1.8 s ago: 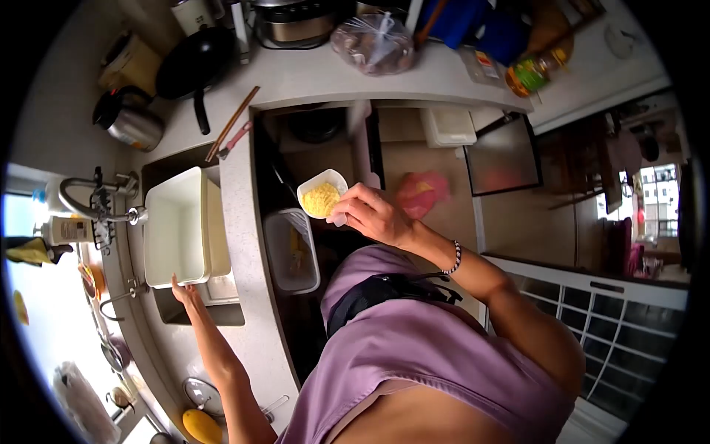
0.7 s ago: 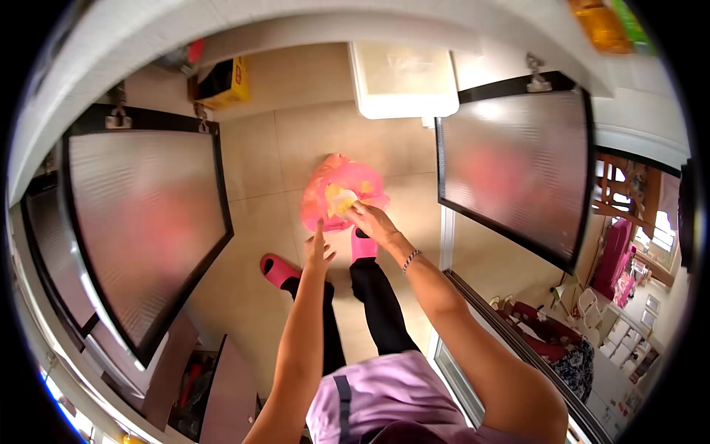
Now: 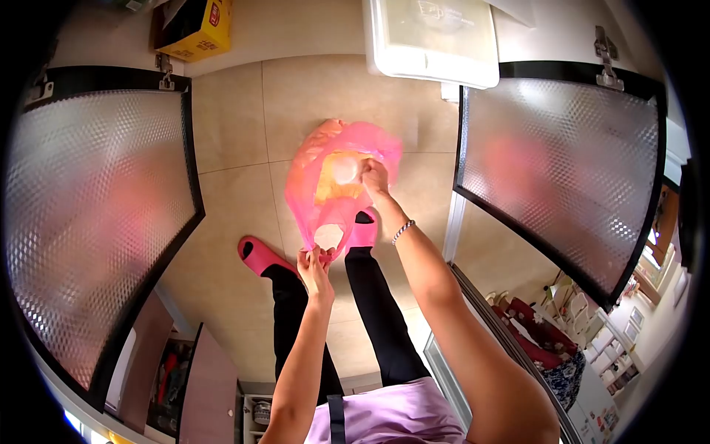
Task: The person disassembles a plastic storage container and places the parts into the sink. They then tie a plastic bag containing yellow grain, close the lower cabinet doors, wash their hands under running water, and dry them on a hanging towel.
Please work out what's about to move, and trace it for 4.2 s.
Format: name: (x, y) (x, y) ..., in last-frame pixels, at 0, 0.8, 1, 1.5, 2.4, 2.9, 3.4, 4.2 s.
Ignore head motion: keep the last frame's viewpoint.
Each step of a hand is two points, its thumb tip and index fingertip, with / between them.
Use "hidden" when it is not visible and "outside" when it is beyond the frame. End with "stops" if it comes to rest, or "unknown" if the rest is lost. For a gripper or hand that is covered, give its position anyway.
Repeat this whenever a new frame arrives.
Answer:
small clear plastic measuring cup: (346, 170) (341, 191) (358, 178) (458, 6) hidden hidden hidden hidden
pink plastic bag of yellow grain: (337, 180) (342, 179) (337, 175) (342, 175) (339, 176) (330, 181) (335, 210) (351, 156)
left hand: (315, 245)/(315, 248) (320, 239)/(318, 243) (322, 241)/(320, 244) (321, 240)/(320, 243) (318, 235)/(322, 238) (332, 252)/(336, 245) (363, 323)/(360, 301) (329, 196)/(304, 145)
right hand: (362, 165)/(353, 166) (356, 181)/(356, 185) (379, 166)/(374, 170) (461, 38)/(487, 17) (382, 81)/(408, 62) (339, 230)/(346, 227) (369, 275)/(365, 284) outside

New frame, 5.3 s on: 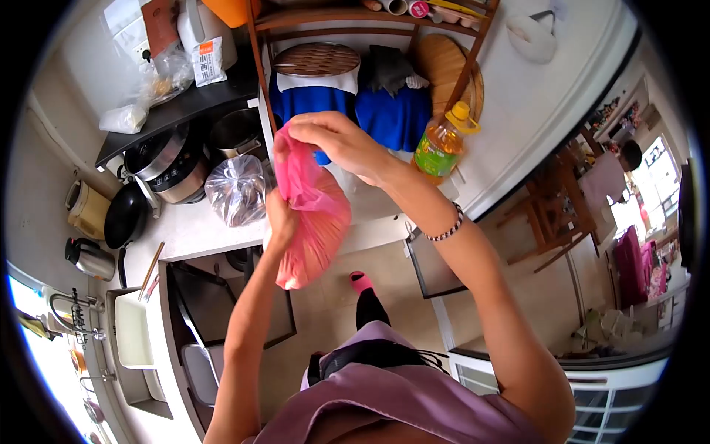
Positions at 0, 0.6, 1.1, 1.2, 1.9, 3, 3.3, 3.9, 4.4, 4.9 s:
pink plastic bag of yellow grain: (311, 222) (314, 160) (316, 149) (317, 151) (314, 144) (303, 172) (304, 176) (308, 173) stops
left hand: (298, 193)/(297, 190) (300, 163)/(296, 158) (290, 138)/(286, 136) (293, 142)/(288, 137) (286, 129)/(280, 128) (252, 178)/(253, 171) (250, 179)/(250, 173) (267, 157)/(274, 157) (260, 164)/(265, 162) (293, 161)/(297, 161)
right hand: (292, 132)/(282, 154) (295, 110)/(289, 118) (292, 118)/(281, 118) (289, 125)/(282, 130) (295, 112)/(298, 123) (329, 160)/(330, 157) (340, 174)/(337, 166) (337, 166)/(327, 167) (325, 157)/(334, 169) (285, 142)/(282, 148)

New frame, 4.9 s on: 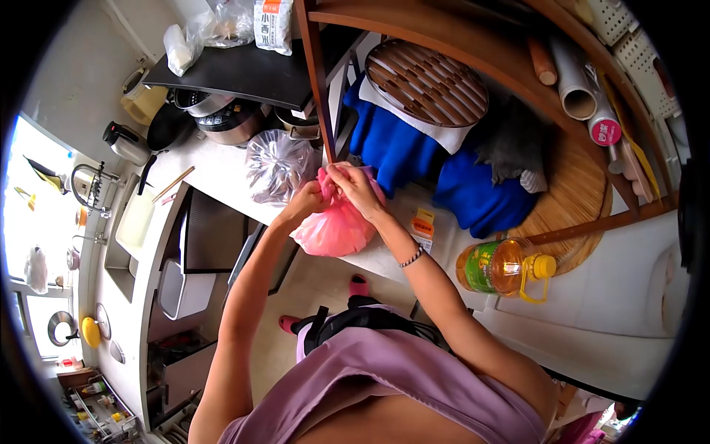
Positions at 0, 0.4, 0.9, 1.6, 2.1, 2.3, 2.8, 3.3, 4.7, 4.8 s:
pink plastic bag of yellow grain: (337, 220) (352, 220) (353, 214) (322, 236) (326, 232) (333, 220) (348, 223) (348, 222) (344, 214) (345, 212)
left hand: (329, 193)/(332, 198) (323, 174)/(313, 179) (321, 206)/(333, 201) (312, 216)/(297, 207) (338, 211)/(335, 190) (325, 189)/(332, 183) (325, 196)/(330, 191) (327, 198)/(330, 183) (334, 191)/(340, 182) (343, 202)/(349, 195)
right hand: (327, 172)/(323, 173) (329, 212)/(330, 205) (331, 194)/(325, 200) (340, 205)/(344, 199) (331, 199)/(327, 191) (342, 197)/(332, 187) (337, 189)/(341, 189) (336, 194)/(326, 186) (350, 218)/(353, 213) (353, 214)/(358, 213)

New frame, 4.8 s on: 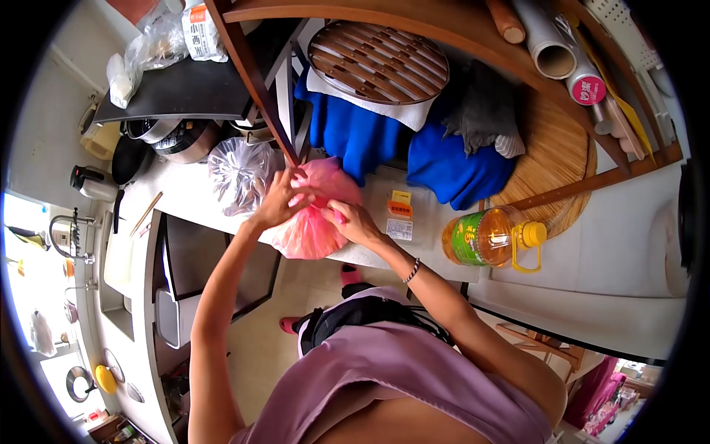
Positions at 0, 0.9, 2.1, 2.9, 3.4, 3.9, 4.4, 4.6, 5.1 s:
pink plastic bag of yellow grain: (315, 212) (325, 203) (315, 216) (301, 215) (302, 228) (329, 216) (328, 217) (335, 214) (335, 214)
clear plastic food box with orange label: (401, 212) (405, 218) (415, 220) stops
left hand: (310, 202)/(315, 193) (314, 178)/(317, 174) (293, 234)/(276, 209) (294, 253)/(257, 217) (286, 269)/(256, 234) (307, 241)/(290, 208) (295, 234)/(275, 208) (244, 239)/(242, 225) (239, 311)/(242, 294)
right hand: (323, 213)/(329, 210) (415, 229)/(441, 218) (314, 207)/(298, 196) (314, 212)/(302, 208) (295, 246)/(284, 243) (329, 200)/(325, 198) (342, 203)/(327, 179) (320, 211)/(311, 182) (289, 298)/(286, 295)

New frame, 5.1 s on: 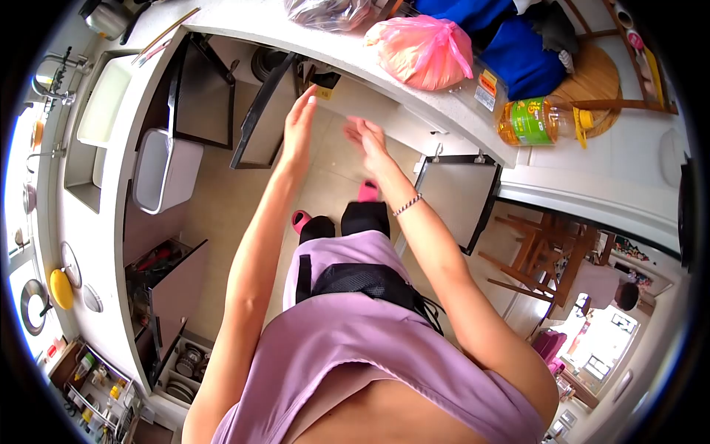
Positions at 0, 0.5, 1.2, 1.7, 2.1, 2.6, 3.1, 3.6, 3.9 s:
black-framed cabinet door: (264, 114) (264, 114) (319, 121) (368, 108) (358, 100) (340, 90) hidden hidden hidden
black-framed cabinet door: (457, 200) (457, 200) (454, 196) (444, 153) (426, 135) (415, 135) hidden hidden hidden
metal faucet handle: hidden hidden hidden hidden hidden hidden (52, 79) (71, 63) (73, 64)
left hand: (314, 100)/(315, 88) (136, 86)/(153, 67) (310, 131)/(305, 135) (369, 109)/(366, 96) (365, 111)/(365, 96) (224, 286)/(222, 281) (111, 253)/(117, 253) (84, 119)/(89, 114) (84, 110)/(90, 104)
right hand: (359, 116)/(348, 118) (349, 156)/(349, 133) (468, 219)/(469, 212) (446, 157)/(444, 152) (444, 146)/(442, 140) (333, 157)/(330, 158) (114, 90)/(118, 103) (78, 52)/(84, 58) (80, 58)/(87, 63)

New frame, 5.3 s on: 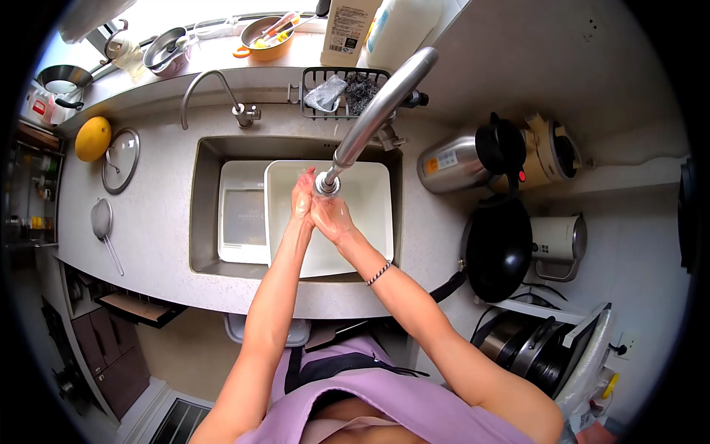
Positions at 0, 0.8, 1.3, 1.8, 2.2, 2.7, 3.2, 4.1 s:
left hand: (301, 171)/(314, 169) (318, 180)/(319, 167) (307, 178)/(326, 186) (325, 190)/(321, 179) (317, 208)/(309, 187) (309, 199)/(306, 191) (314, 205)/(310, 195) (315, 205)/(307, 194)
right hand: (322, 186)/(313, 179) (320, 170)/(304, 178) (310, 177)/(304, 197) (327, 176)/(299, 182) (344, 173)/(297, 167) (314, 179)/(289, 171) (338, 171)/(290, 164) (314, 181)/(289, 169)

